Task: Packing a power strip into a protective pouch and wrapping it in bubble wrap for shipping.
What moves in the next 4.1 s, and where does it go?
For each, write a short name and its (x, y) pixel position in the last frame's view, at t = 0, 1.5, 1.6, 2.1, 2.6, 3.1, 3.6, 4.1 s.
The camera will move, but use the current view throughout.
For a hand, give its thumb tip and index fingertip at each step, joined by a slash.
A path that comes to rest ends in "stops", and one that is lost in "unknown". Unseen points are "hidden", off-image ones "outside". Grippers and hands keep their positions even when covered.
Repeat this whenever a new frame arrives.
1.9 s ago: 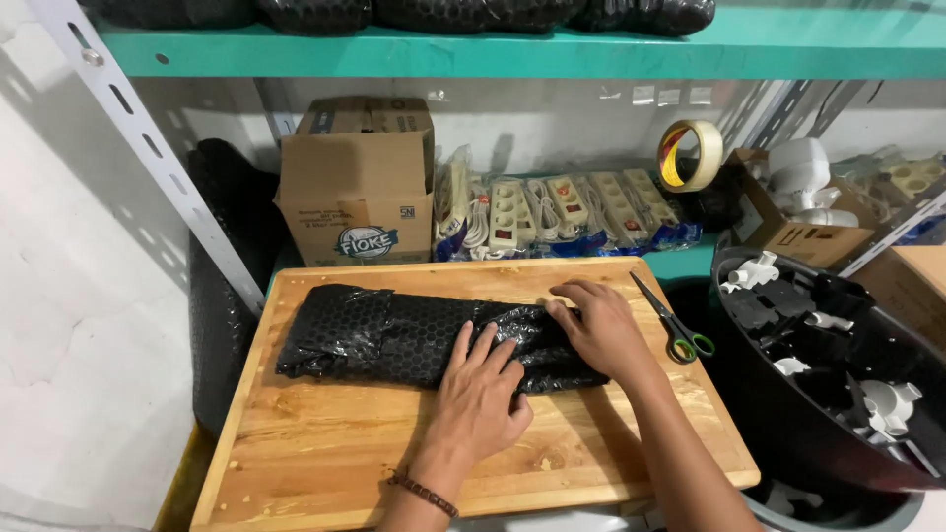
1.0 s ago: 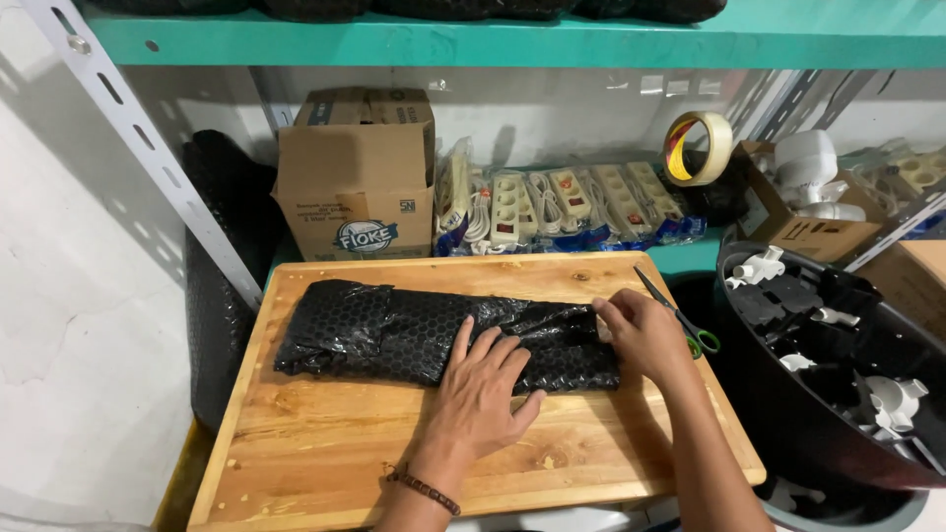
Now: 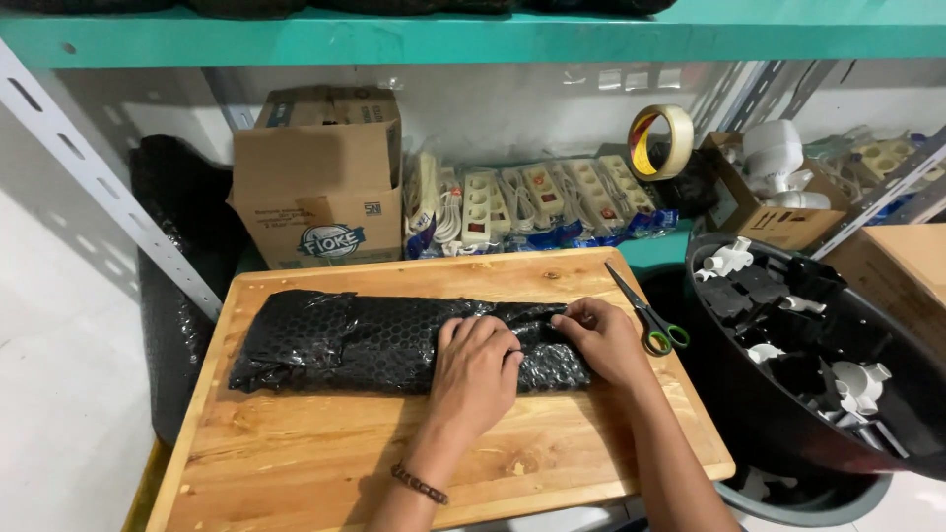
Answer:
left hand: (518, 351)/(517, 353) (508, 338)/(500, 342) (512, 345)/(504, 341) (509, 340)/(507, 353) (556, 379)/(525, 361) (568, 375)/(537, 355) (539, 360)/(535, 351) (536, 370)/(521, 350)
right hand: (554, 319)/(566, 329) (575, 336)/(570, 307) (573, 335)/(571, 307) (526, 329)/(551, 297) (547, 308)/(562, 312) (552, 313)/(555, 304) (569, 289)/(562, 295) (557, 331)/(531, 300)

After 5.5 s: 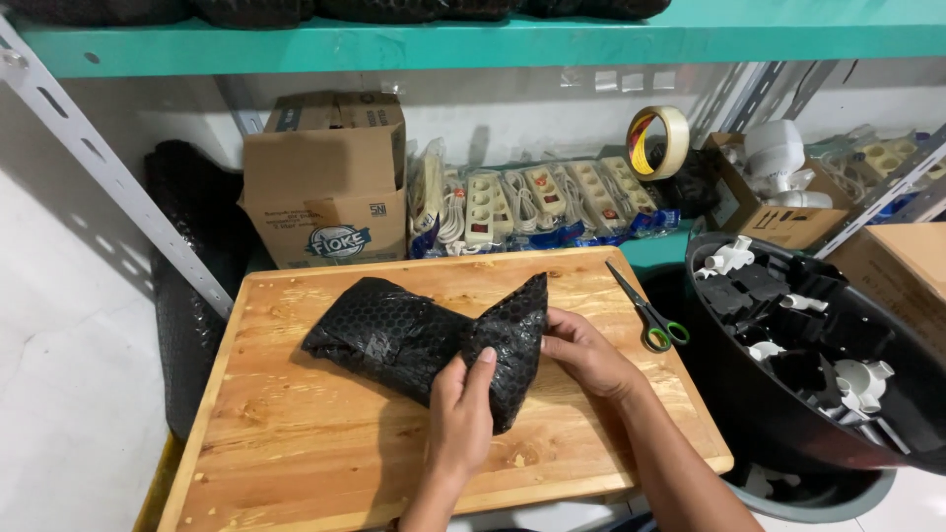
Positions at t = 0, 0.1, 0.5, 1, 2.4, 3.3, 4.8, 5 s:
black bubble-wrapped package: (436, 349) (436, 350) (429, 358) (422, 355) (406, 356) (403, 349) (429, 351) (429, 351)
left hand: (487, 351)/(495, 387) (479, 355)/(476, 397) (459, 366)/(459, 406) (435, 376)/(444, 378) (416, 364)/(412, 413) (387, 356)/(376, 408) (456, 372)/(477, 409) (468, 348)/(456, 382)
right hand: (531, 341)/(512, 328) (527, 347)/(507, 338) (512, 371)/(501, 371) (489, 360)/(476, 364) (452, 329)/(476, 339) (438, 329)/(471, 341) (445, 303)/(467, 317) (445, 303)/(470, 318)

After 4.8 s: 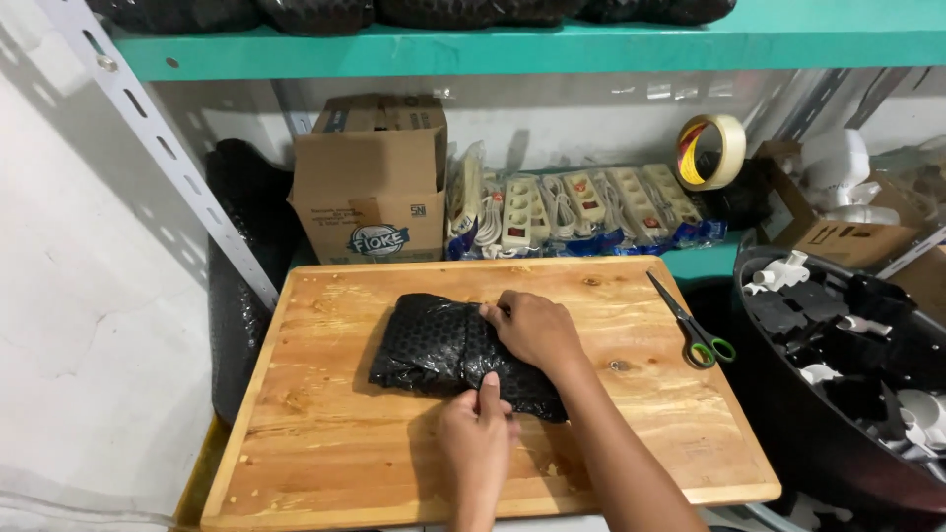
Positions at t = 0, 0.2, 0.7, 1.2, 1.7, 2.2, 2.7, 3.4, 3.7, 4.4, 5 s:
black bubble-wrapped package: (466, 353) (465, 353) (470, 361) (464, 363) (466, 364) (466, 364) (465, 362) (469, 347) (477, 338) stops
left hand: (492, 376)/(511, 415) (505, 353)/(493, 386) (484, 312)/(491, 314) (463, 325)/(471, 328) (457, 323)/(468, 324) (458, 324)/(469, 325) (465, 324)/(421, 332) (462, 312)/(453, 319) (479, 323)/(472, 288) (484, 326)/(475, 288) (484, 326)/(483, 289)
right hand: (483, 306)/(504, 321) (483, 307)/(507, 323) (491, 311)/(497, 311) (484, 395)/(472, 355) (494, 375)/(486, 350) (498, 389)/(479, 362) (506, 394)/(476, 366) (510, 383)/(489, 367) (517, 377)/(505, 365) (483, 376)/(490, 311) (486, 378)/(493, 313)

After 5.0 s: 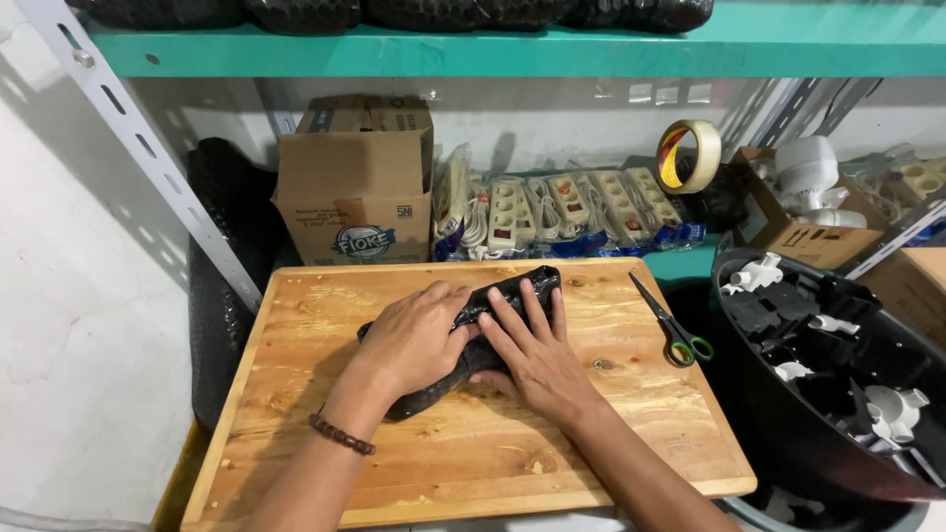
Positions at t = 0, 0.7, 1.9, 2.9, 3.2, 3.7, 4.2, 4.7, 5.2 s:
piece of clear tape: hidden hidden (432, 85) (477, 307) (478, 309) (476, 322) stops
left hand: (468, 326)/(467, 290) (474, 332)/(471, 294) (466, 327)/(465, 292) (467, 336)/(460, 247) (467, 335)/(466, 248) (466, 335)/(466, 250) (464, 336)/(464, 253) (456, 337)/(457, 249) (454, 337)/(457, 248)
right hand: (470, 378)/(477, 313) (499, 291)/(494, 274) (439, 83)/(440, 99) (493, 316)/(492, 322) (489, 312)/(494, 326) (487, 318)/(494, 333) (484, 319)/(489, 335) (483, 322)/(491, 338) (478, 328)/(485, 304)

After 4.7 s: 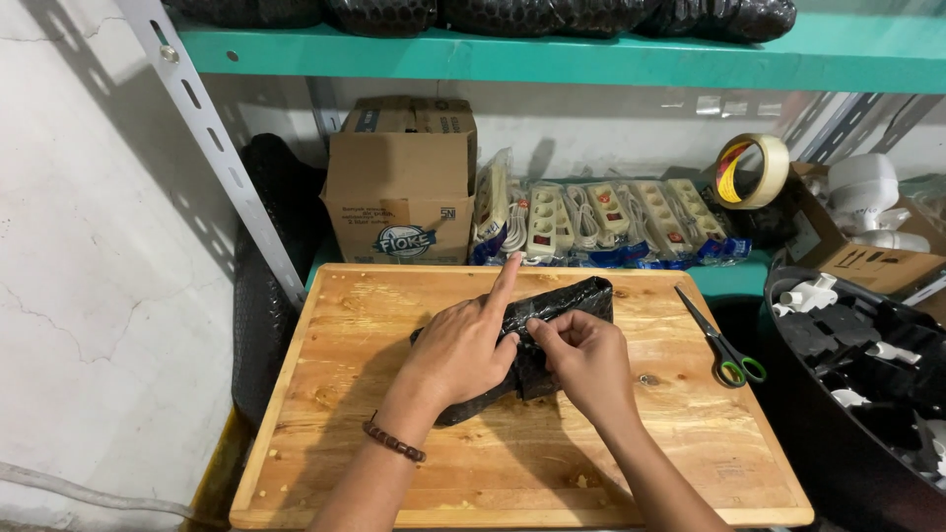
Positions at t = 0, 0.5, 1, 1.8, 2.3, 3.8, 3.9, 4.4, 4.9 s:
black bubble-wrapped package: (513, 349) (513, 349) (512, 351) (509, 349) (495, 362) (496, 350) (496, 349) (499, 340) (497, 333)
left hand: (514, 341)/(517, 253) (511, 341)/(517, 251) (514, 342)/(521, 254) (514, 334)/(526, 303) (478, 323)/(469, 342) (525, 383)/(519, 363) (519, 381)/(518, 362) (509, 370)/(514, 353) (508, 363)/(511, 342)
right hand: (534, 327)/(541, 344) (530, 333)/(540, 309) (526, 342)/(522, 317) (542, 352)/(555, 310) (555, 388)/(530, 333) (538, 385)/(526, 364) (536, 386)/(525, 364) (544, 332)/(538, 325) (480, 132)/(480, 123)

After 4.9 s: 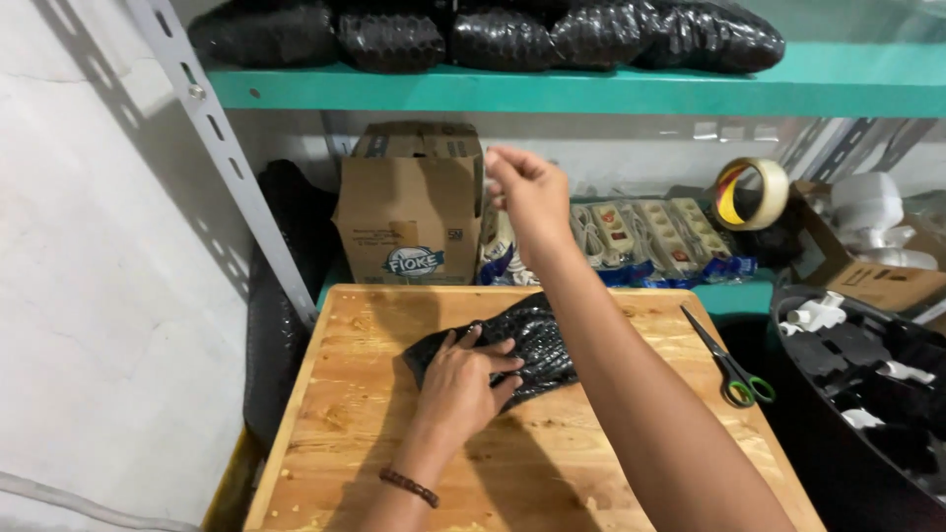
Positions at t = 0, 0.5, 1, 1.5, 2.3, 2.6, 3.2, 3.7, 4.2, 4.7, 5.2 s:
piece of clear tape: hidden (464, 130) (478, 190) (534, 356) (527, 370) (526, 368) (533, 387) stops
left hand: (516, 382)/(519, 361) (515, 381)/(518, 361) (514, 385)/(518, 362) (514, 384)/(517, 339) (513, 386)/(522, 352) (512, 386)/(527, 369) stops
right hand: (487, 159)/(487, 150) (466, 111)/(474, 130) (479, 206)/(500, 229) (543, 370)/(550, 382) (532, 380)/(544, 399) (533, 380)/(544, 399) (542, 394)/(548, 419) (533, 400)/(545, 415) (532, 404)/(545, 421) (529, 403)/(536, 410) (538, 396)/(556, 404)

